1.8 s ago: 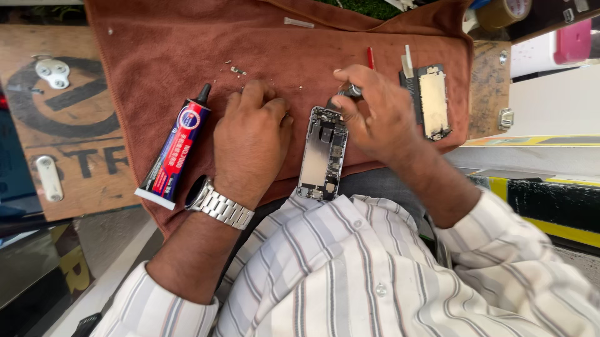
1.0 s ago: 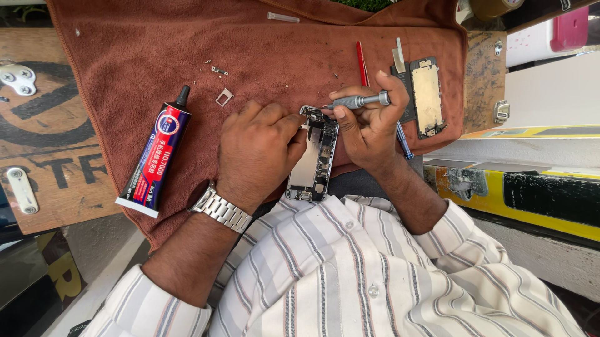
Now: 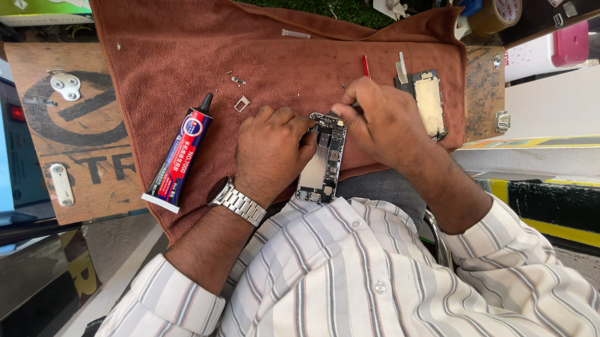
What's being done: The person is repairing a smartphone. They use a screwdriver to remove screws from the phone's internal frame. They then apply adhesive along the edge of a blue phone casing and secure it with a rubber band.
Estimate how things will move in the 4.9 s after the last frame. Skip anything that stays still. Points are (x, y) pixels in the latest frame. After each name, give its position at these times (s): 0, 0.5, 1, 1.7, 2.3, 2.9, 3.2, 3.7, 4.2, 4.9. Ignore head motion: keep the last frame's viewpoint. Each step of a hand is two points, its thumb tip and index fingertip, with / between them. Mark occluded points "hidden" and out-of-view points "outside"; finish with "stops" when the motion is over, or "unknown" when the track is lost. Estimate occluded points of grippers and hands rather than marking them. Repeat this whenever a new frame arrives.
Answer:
grey precision screwdriver: (343, 109) (345, 107) (367, 71) (331, 108) (320, 109) (327, 106) (371, 73) (361, 94) (356, 99) (347, 109)
right hand: (329, 108)/(344, 96) (349, 115)/(352, 96) (356, 81)/(405, 26) (327, 121)/(330, 112) (332, 124)/(334, 114) (327, 122)/(325, 110) (357, 77)/(348, 91) (344, 104)/(389, 58) (340, 107)/(376, 67) (361, 124)/(358, 94)

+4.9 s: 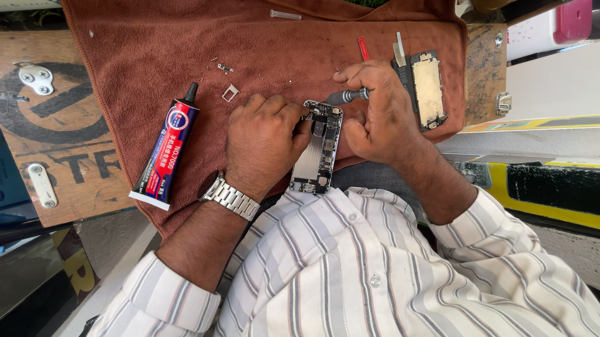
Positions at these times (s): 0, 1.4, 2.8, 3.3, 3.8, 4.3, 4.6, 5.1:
grey precision screwdriver: (343, 97) (316, 102) (352, 81) (314, 68) (337, 106) (336, 102) (332, 96) (328, 97)
left hand: (307, 126)/(297, 117) (304, 126)/(295, 117) (300, 120)/(299, 97) (300, 122)/(293, 120) (301, 122)/(294, 107) (306, 130)/(299, 111) (309, 130)/(303, 125) (311, 130)/(307, 122)
right hand: (358, 112)/(354, 81) (327, 113)/(327, 101) (330, 87)/(329, 81) (298, 77)/(306, 75) (314, 116)/(313, 114) (319, 109)/(328, 116) (318, 107)/(326, 110) (318, 109)/(325, 109)

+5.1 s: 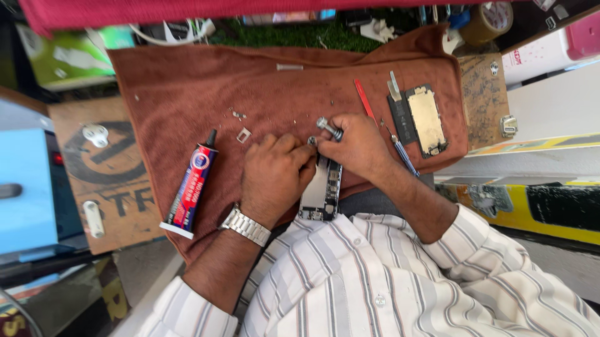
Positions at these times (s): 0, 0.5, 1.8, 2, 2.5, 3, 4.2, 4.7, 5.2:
grey precision screwdriver: (332, 130) (328, 121) (360, 125) stops
left hand: (314, 161)/(309, 155) (314, 163)/(316, 139) (302, 144)/(309, 123) (299, 143)/(308, 120) (295, 142)/(302, 122) (295, 139)/(301, 119) (310, 146)/(313, 128) (312, 148)/(313, 129) (313, 143)/(312, 124)
right hand: (321, 142)/(328, 142) (316, 141)/(318, 136) (486, 148)/(489, 148) (429, 128)/(425, 132) (426, 116)/(420, 119) (429, 119)/(422, 120) outside outside (445, 49)/(454, 42)

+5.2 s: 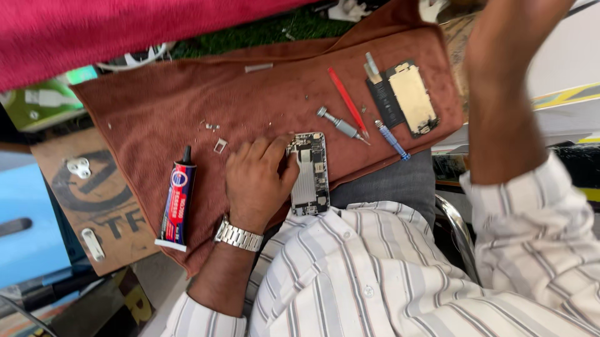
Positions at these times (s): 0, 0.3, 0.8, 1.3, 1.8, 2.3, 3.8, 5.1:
grey precision screwdriver: (343, 126) (338, 125) (373, 102) (335, 103) (376, 94) (388, 101) (325, 92) (324, 102)
left hand: (292, 156)/(288, 137) (290, 154)/(279, 142) (287, 150)/(282, 142) (291, 147)/(289, 140) (287, 147)/(284, 137) (265, 141)/(257, 130) (284, 128)/(278, 122) (286, 130)/(279, 129)
right hand: (422, 34)/(432, 23) (345, 123)/(352, 110) (376, 90)/(374, 96) (330, 114)/(339, 89) (366, 100)/(380, 82) (376, 103)/(406, 76) (319, 96)/(341, 65) (316, 110)/(338, 75)

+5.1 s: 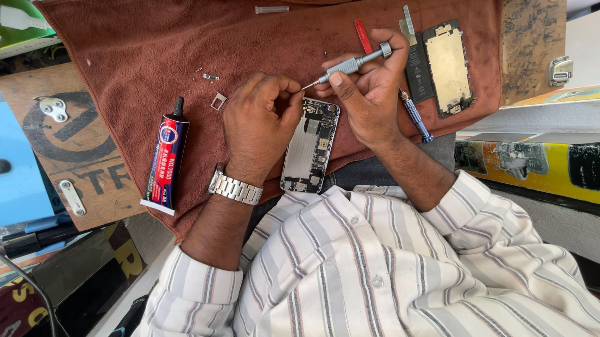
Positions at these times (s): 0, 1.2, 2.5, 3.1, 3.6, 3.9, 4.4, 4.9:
grey precision screwdriver: (349, 66) (357, 78) (339, 89) (334, 91) (332, 92) (308, 105) (296, 98) (295, 99)
left hand: (300, 95)/(292, 92) (297, 133)/(298, 115) (300, 132)/(299, 106) (299, 133)/(298, 107) (298, 133)/(297, 107) (297, 136)/(295, 108) (294, 136)/(292, 112) (294, 136)/(291, 115)
right hand: (338, 75)/(370, 34) (341, 89)/(399, 43) (326, 100)/(365, 58) (323, 102)/(359, 64) (321, 104)/(355, 66) (307, 112)/(307, 89) (300, 96)/(306, 81) (303, 98)/(288, 76)

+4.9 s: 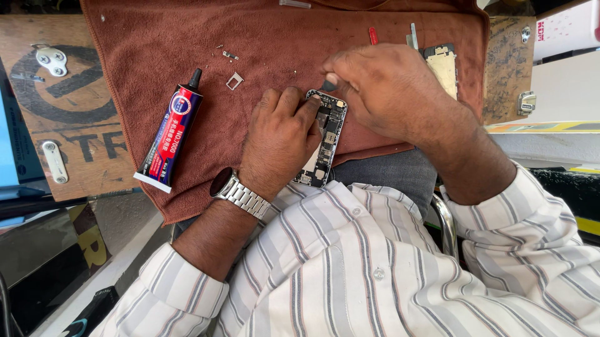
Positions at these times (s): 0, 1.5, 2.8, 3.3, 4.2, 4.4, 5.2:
grey precision screwdriver: (329, 84) (328, 83) (391, 83) (389, 83) (386, 76) stops
left hand: (314, 125)/(314, 104) (316, 124)/(315, 105) (244, 66)/(231, 67) (241, 64)/(228, 67) (334, 91)/(333, 91) (335, 89)/(334, 91) (338, 92)/(336, 93)
right hand: (337, 84)/(326, 61) (331, 79)/(326, 60) (374, 85)/(419, 59) (371, 86)/(417, 55) (375, 81)/(416, 49) (376, 79)/(417, 45) (374, 83)/(418, 51)

